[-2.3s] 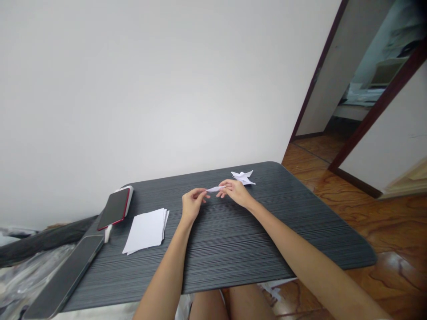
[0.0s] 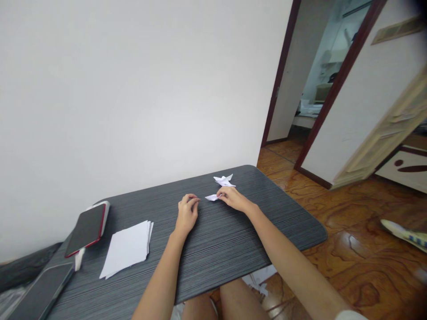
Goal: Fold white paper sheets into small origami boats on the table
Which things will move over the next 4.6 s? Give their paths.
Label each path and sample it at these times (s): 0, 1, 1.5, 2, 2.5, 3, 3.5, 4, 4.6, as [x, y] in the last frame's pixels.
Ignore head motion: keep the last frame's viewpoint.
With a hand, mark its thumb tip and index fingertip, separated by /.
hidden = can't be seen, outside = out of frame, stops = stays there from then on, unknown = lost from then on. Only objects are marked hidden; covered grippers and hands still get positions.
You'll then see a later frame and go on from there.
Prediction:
small white origami boat: [213, 197] [224, 187] [230, 192] stops
white paper sheet: [127, 248] [127, 248] [127, 248] [127, 248] [127, 248] [132, 246] [133, 234] [200, 205] [202, 199]
left hand: [197, 202]/[202, 201] [193, 203]/[197, 202] [178, 214]/[180, 209] [147, 260]/[140, 246] [142, 261]/[140, 251] [137, 263]/[137, 252] [139, 237]/[142, 236] [191, 196]/[190, 197] [179, 191]/[193, 195]
right hand: [221, 197]/[217, 198] [223, 189]/[218, 186] [204, 215]/[200, 218] [204, 215]/[200, 218] [204, 215]/[200, 218] [204, 215]/[200, 218] [202, 215]/[198, 216] [204, 198]/[204, 195] [207, 193]/[205, 191]

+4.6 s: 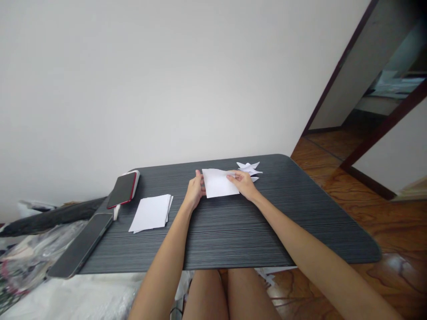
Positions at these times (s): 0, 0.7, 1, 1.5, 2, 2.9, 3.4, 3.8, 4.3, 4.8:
white paper sheet: [220, 182] [220, 188] [222, 179] [217, 181] [217, 189] [222, 193] [223, 194] [224, 195] [222, 193] [219, 193]
left hand: [198, 170]/[211, 176] [217, 188]/[219, 181] [213, 182]/[218, 180] [210, 183]/[216, 184] [214, 179]/[216, 175] [219, 182]/[216, 187] [220, 182]/[221, 184] [218, 182]/[220, 187] [216, 180]/[218, 184] [213, 179]/[214, 186]
right hand: [226, 177]/[224, 174] [229, 181]/[222, 176] [231, 179]/[229, 162] [226, 188]/[223, 185] [222, 187]/[220, 185] [221, 178]/[222, 174] [221, 178]/[222, 175] [220, 179]/[222, 174] [222, 176]/[225, 181] [219, 184]/[223, 187]

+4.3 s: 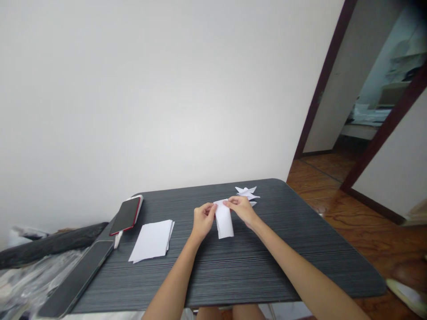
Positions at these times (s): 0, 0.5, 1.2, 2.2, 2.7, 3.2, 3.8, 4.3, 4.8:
white paper sheet: [223, 219] [220, 218] [217, 213] [218, 212] [220, 225] [215, 215] [220, 215] [220, 206] [221, 210]
left hand: [218, 206]/[219, 210] [214, 205]/[215, 211] [211, 201]/[211, 207] [208, 202]/[210, 206] [218, 215]/[223, 215] [206, 208]/[209, 209] [215, 211]/[220, 211] [215, 204]/[214, 204] [214, 204]/[216, 203]
right hand: [223, 202]/[225, 206] [221, 209]/[224, 212] [220, 214]/[224, 217] [220, 207]/[219, 214] [221, 215]/[221, 222] [225, 208]/[224, 214] [225, 205]/[225, 209] [222, 205]/[220, 202] [225, 205]/[220, 205]

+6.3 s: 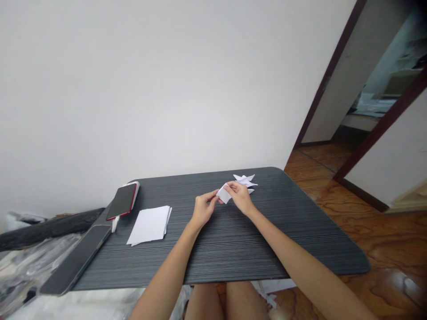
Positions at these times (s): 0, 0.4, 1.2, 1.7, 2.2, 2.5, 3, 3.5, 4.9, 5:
white paper sheet: [224, 194] [225, 195] [222, 199] [215, 209] [214, 205] [201, 198] [217, 196] [221, 196] stops
left hand: [219, 197]/[222, 190] [220, 197]/[223, 193] [216, 196]/[218, 201] [216, 199]/[216, 201] [211, 193]/[209, 203] [196, 189]/[195, 199] [204, 188]/[209, 191] [214, 196]/[216, 186] [214, 194]/[215, 193] [213, 194]/[214, 192]
right hand: [224, 186]/[225, 189] [224, 187]/[224, 190] [221, 189]/[220, 193] [216, 200]/[217, 207] [214, 198]/[215, 204] [223, 191]/[223, 195] [220, 192]/[222, 198] [222, 191]/[223, 195] [222, 189]/[222, 187] [222, 189]/[222, 188]

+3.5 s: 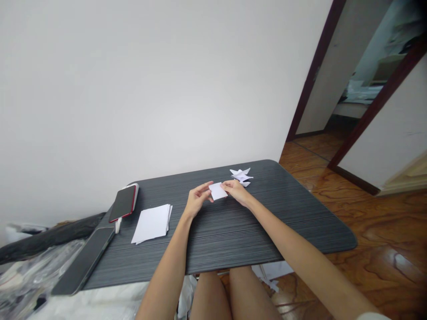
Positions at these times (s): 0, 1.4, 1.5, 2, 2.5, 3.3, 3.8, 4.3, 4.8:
left hand: [211, 191]/[213, 182] [212, 190]/[212, 188] [211, 189]/[211, 187] [211, 189]/[211, 188] [213, 189]/[213, 189] [217, 191]/[218, 195] [214, 191]/[214, 196] [215, 194]/[216, 198] [219, 196]/[218, 200]
right hand: [219, 186]/[220, 190] [219, 184]/[219, 182] [219, 184]/[219, 183] [219, 184]/[223, 184] [219, 184]/[224, 184] [219, 185]/[224, 186] [218, 189]/[216, 183] [218, 192]/[219, 193] [219, 190]/[218, 194]

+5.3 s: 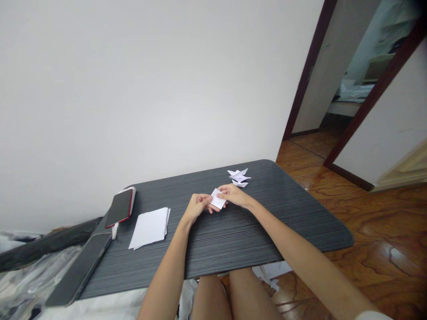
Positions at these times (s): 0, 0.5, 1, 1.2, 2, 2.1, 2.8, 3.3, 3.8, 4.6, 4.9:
left hand: [215, 197]/[220, 202] [213, 196]/[213, 185] [205, 192]/[207, 186] [206, 191]/[212, 191] [208, 192]/[211, 193] [208, 192]/[210, 193] [209, 192]/[212, 195] [210, 192]/[212, 196] [213, 197]/[216, 201] [213, 195]/[214, 201] [207, 192]/[210, 196]
right hand: [215, 196]/[214, 197] [218, 195]/[213, 188] [219, 201]/[210, 189] [216, 193]/[212, 194] [218, 194]/[210, 193] [219, 194]/[211, 193] [220, 196]/[211, 197] [216, 196]/[213, 194] [216, 198]/[215, 199] [218, 195]/[212, 198] [227, 194]/[215, 188]

